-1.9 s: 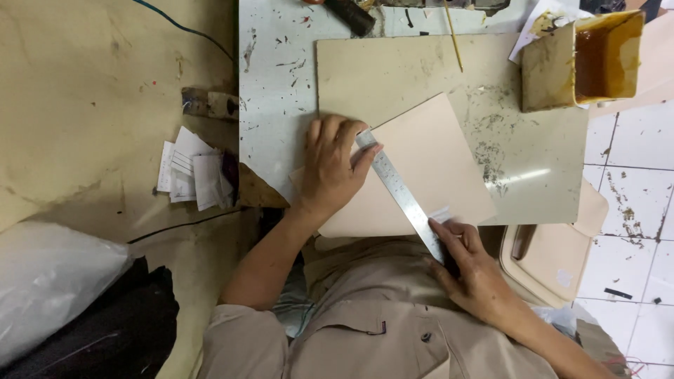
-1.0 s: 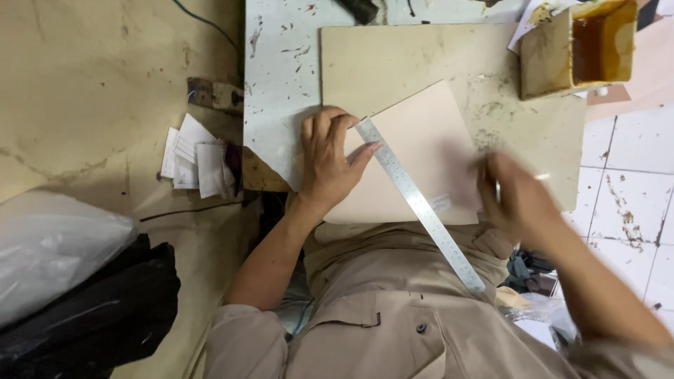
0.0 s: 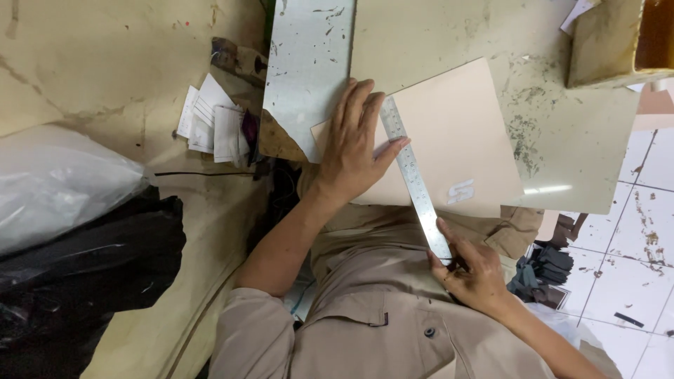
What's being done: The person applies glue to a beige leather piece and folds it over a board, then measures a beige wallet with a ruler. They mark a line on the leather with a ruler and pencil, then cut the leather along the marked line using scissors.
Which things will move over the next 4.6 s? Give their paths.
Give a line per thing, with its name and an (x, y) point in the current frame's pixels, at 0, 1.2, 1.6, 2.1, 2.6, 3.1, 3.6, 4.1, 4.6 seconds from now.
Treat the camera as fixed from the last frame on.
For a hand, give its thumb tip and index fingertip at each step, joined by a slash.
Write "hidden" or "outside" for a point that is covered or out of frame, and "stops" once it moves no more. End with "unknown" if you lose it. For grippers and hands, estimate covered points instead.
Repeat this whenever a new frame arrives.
beige leather piece: (437, 142) (417, 140) (417, 140) (417, 140) (417, 140) (417, 140) (420, 150) (445, 159) (419, 164)
steel ruler: (416, 184) (418, 195) (415, 193) (415, 192) (416, 193) (422, 198) (582, 99) (607, 104) (607, 110)
thin brass marking pen: (451, 260) (461, 129) (441, 115) (437, 118) (436, 120) hidden hidden hidden hidden
left hand: (408, 139)/(382, 94) (402, 149)/(380, 93) (402, 148)/(379, 95) (401, 146)/(379, 96) (402, 147)/(380, 95) (402, 152)/(357, 94) (353, 195)/(330, 175) (376, 226)/(373, 242) (404, 101)/(403, 68)
right hand: (431, 255)/(441, 222) (484, 122)/(461, 132) (416, 127)/(420, 122) (415, 129)/(415, 126) (412, 128)/(412, 126) (472, 231)/(463, 207) (593, 202)/(619, 167) (596, 195)/(626, 174) (594, 218)/(632, 199)

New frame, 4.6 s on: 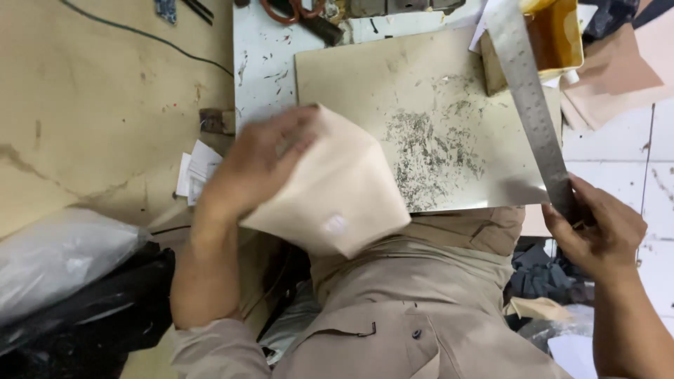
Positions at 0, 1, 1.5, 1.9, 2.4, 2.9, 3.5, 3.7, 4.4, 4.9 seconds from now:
beige leather piece: (335, 184) (377, 154) (384, 154) stops
steel ruler: (532, 105) (399, 152) (404, 155) (403, 151) (405, 147) (404, 146) (401, 154) (400, 154) (405, 148) (404, 146)
thin brass marking pen: hidden (458, 207) (483, 232) (481, 232) (484, 231) (484, 230) (479, 240) (479, 241) (480, 234) (481, 234)
left hand: (314, 137)/(319, 110) (338, 106)/(320, 87) (343, 102)/(327, 88) (344, 99)/(329, 86) (348, 97)/(335, 86) (350, 95)/(336, 85) (343, 99)/(328, 85) (342, 99)/(328, 87) (345, 96)/(333, 84) (349, 95)/(337, 84)
right hand: (549, 205)/(575, 181) (452, 207)/(449, 178) (476, 226)/(477, 202) (475, 228)/(476, 200) (477, 218)/(477, 201) (476, 215)/(476, 200) (472, 231)/(473, 208) (472, 236)/(473, 209) (474, 224)/(478, 201) (472, 221)/(472, 204)

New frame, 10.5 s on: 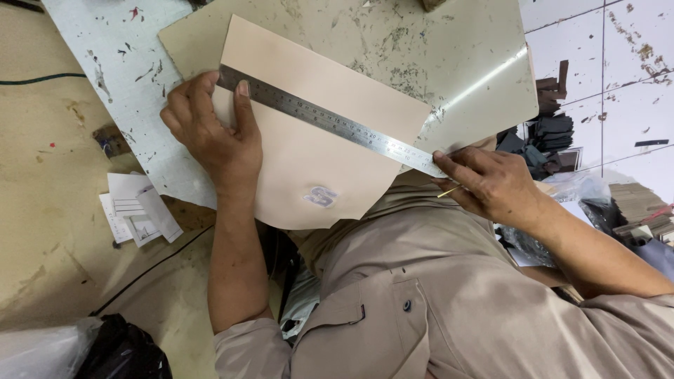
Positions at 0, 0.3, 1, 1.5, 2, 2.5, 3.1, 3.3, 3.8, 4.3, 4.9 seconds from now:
steel ruler: (332, 122) (331, 122) (333, 129) (321, 127) (309, 119) (300, 116) (300, 116) (300, 116) (302, 118) (307, 119) (314, 140)
thin brass marking pen: (448, 192) (447, 191) (464, 173) (392, 67) (347, 83) stops
left hand: (238, 82)/(218, 75) (239, 81)/(218, 74) (234, 87)/(210, 77) (228, 84)/(206, 76) (236, 82)/(209, 73) (234, 83)/(206, 72) (234, 82)/(207, 71) (232, 83)/(207, 71) (232, 83)/(206, 71) (227, 92)/(223, 64) (243, 119)/(238, 120)
right hand: (439, 178)/(434, 159) (438, 179)/(433, 159) (455, 177)/(446, 149) (368, 84)/(366, 89) (333, 104)/(328, 98) (331, 101)/(330, 98) (329, 100)/(327, 97) stops

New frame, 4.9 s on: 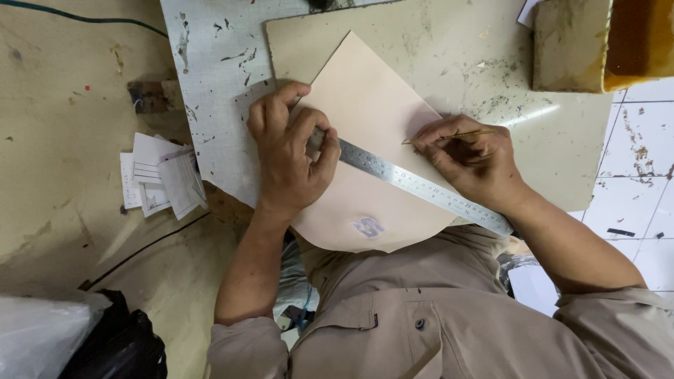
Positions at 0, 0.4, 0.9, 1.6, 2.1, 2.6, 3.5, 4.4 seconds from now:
beige leather piece: (374, 149) (374, 149) (374, 149) (374, 149) (382, 153) (379, 156) (381, 169) (391, 173)
steel ruler: (409, 182) (410, 183) (413, 184) (405, 190) (487, 78) (482, 78) (471, 74) (471, 74)
thin brass marking pen: (449, 137) (448, 138) (449, 136) (486, 223) (549, 162) (475, 122) (431, 82) (420, 74)
left hand: (328, 132)/(326, 134) (328, 131)/(323, 133) (330, 129)/(324, 133) (332, 141)/(315, 123) (364, 196)/(360, 165) (403, 127)/(412, 117) (409, 144)/(401, 155) (370, 172)/(406, 164)
right hand: (423, 146)/(423, 143) (422, 148)/(421, 146) (426, 147)/(424, 145) (485, 232)/(490, 198) (524, 174)/(549, 156) (492, 148)/(493, 128) (436, 145)/(435, 141) (443, 129)/(438, 127)

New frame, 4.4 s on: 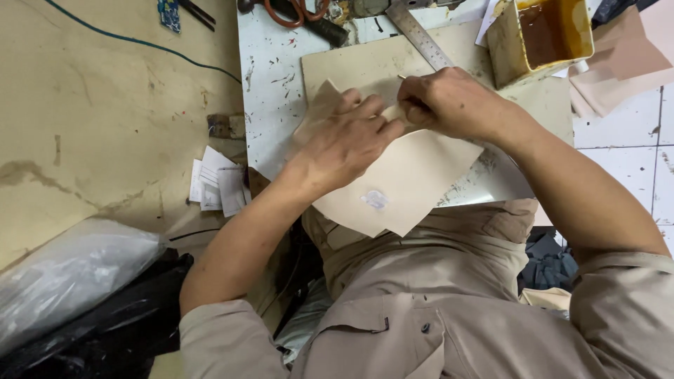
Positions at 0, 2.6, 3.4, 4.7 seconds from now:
beige leather piece: (395, 171) (336, 163) (336, 164) (338, 170)
thin brass marking pen: (403, 78) (441, 56) stops
red utility knife: hidden (515, 23) (402, 80) (413, 89)
large scissors with red-brown handles: (297, 9) (297, 9) (297, 9) (404, 145)
left hand: (364, 142)/(392, 135) (266, 163)/(268, 150) (271, 170)/(275, 161) (278, 172)/(277, 169)
right hand: (417, 106)/(414, 106) (523, 41)/(487, 19) (397, 111)/(393, 78) (400, 122)/(401, 142)

